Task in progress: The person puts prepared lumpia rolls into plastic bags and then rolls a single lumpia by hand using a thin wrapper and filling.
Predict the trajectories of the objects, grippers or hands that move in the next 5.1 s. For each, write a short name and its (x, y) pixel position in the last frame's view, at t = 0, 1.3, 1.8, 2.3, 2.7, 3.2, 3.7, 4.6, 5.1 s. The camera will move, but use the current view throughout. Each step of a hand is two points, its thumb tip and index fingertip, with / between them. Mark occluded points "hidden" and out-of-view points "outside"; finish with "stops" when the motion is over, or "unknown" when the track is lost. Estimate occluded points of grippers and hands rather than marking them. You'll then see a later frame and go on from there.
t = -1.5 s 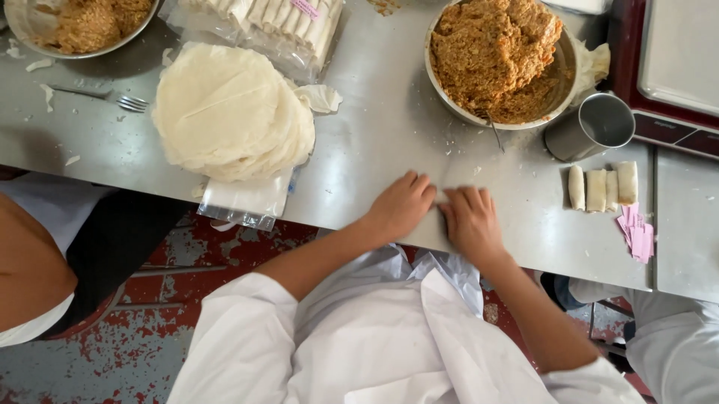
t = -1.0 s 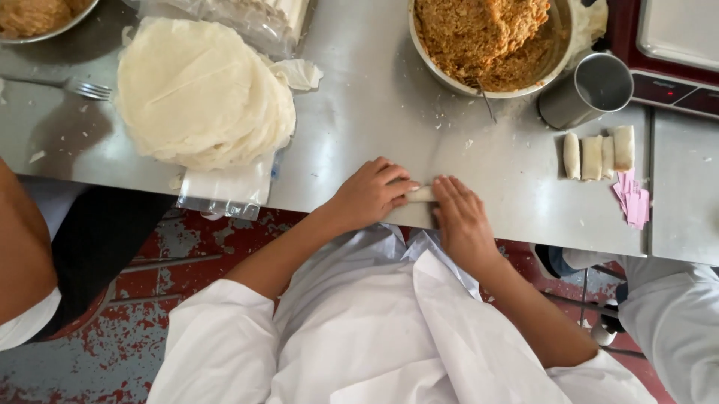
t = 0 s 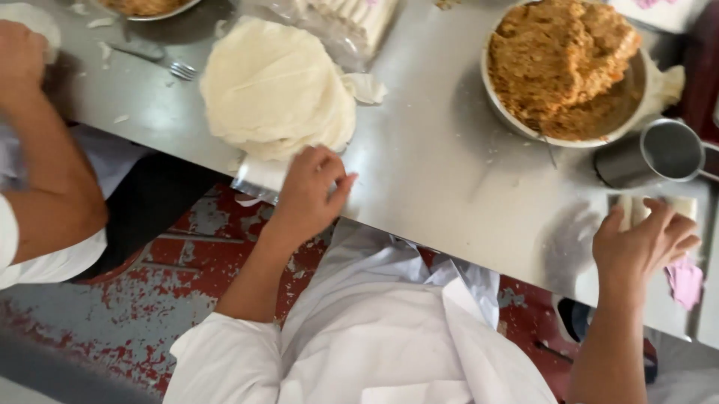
thin white lumpia wrapper: hidden (464, 218) (486, 207) (513, 223) (475, 258) (482, 226) (470, 211) stops
creased pale lumpia wrapper: hidden (460, 209) (480, 212) (329, 91) (280, 88) stops
metal fork: (548, 146) (548, 146) (548, 146) (548, 146) (548, 146) (548, 146) (548, 146) (573, 141) (587, 139)
left hand: (356, 176)/(338, 184) (451, 217)/(456, 186) (466, 236)/(462, 198) (297, 61)/(296, 57) (462, 250)/(487, 215) (465, 232)/(462, 220) (468, 243)/(456, 191) (467, 261)/(456, 194) (448, 269)/(471, 207)
right hand: (620, 213)/(649, 207) (465, 201)/(454, 203) (477, 209)/(479, 220) (535, 226)/(532, 212) (498, 270)/(488, 263) (613, 173)/(632, 180) (465, 220)/(478, 188) (564, 144)/(585, 140) (594, 136)/(586, 131)

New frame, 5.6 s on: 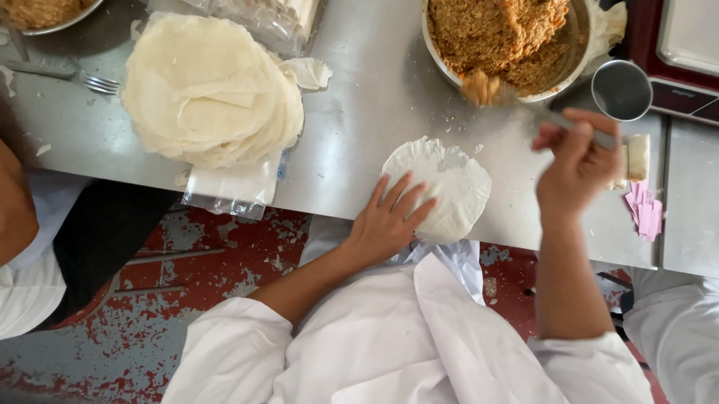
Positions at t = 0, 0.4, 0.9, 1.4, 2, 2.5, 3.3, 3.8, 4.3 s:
thin white lumpia wrapper: (438, 191) (438, 191) (438, 191) (437, 187) (437, 176) (439, 183) (437, 177) stops
metal fork: (541, 112) (508, 208) (504, 206) (523, 145) (503, 112) stops
dollop of orange filling: (481, 88) (431, 210) (434, 210) (434, 210) (434, 201) (435, 194) hidden hidden hidden
left hand: (415, 233)/(435, 201) (423, 231)/(408, 234) (425, 229)/(407, 234) (438, 224)/(427, 222) (421, 206)/(421, 206) (399, 183)/(398, 180) (418, 197)/(427, 196) (423, 203)/(431, 190) (430, 176)/(425, 176)
right hand: (591, 123)/(570, 113) (541, 204)/(528, 207) (542, 204)/(528, 205) (559, 176)/(544, 160) (433, 209)/(435, 201) (476, 202)/(475, 196) (440, 196)/(449, 185) (436, 206)/(441, 195) (450, 179)/(454, 182)

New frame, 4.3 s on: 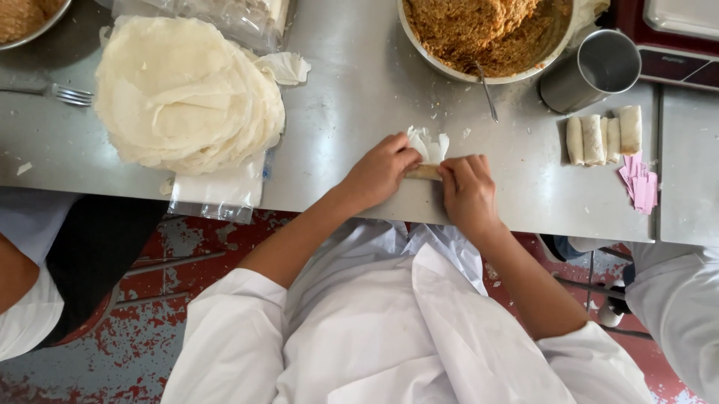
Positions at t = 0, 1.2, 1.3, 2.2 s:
thin white lumpia wrapper: (425, 164) (429, 148) (430, 145) (428, 196)
left hand: (419, 165)/(414, 165) (420, 154)/(416, 149) (418, 145)/(416, 141) (423, 204)/(419, 190)
right hand: (440, 167)/(444, 169) (432, 153)/(441, 148) (431, 147)/(447, 142) (439, 202)/(446, 201)

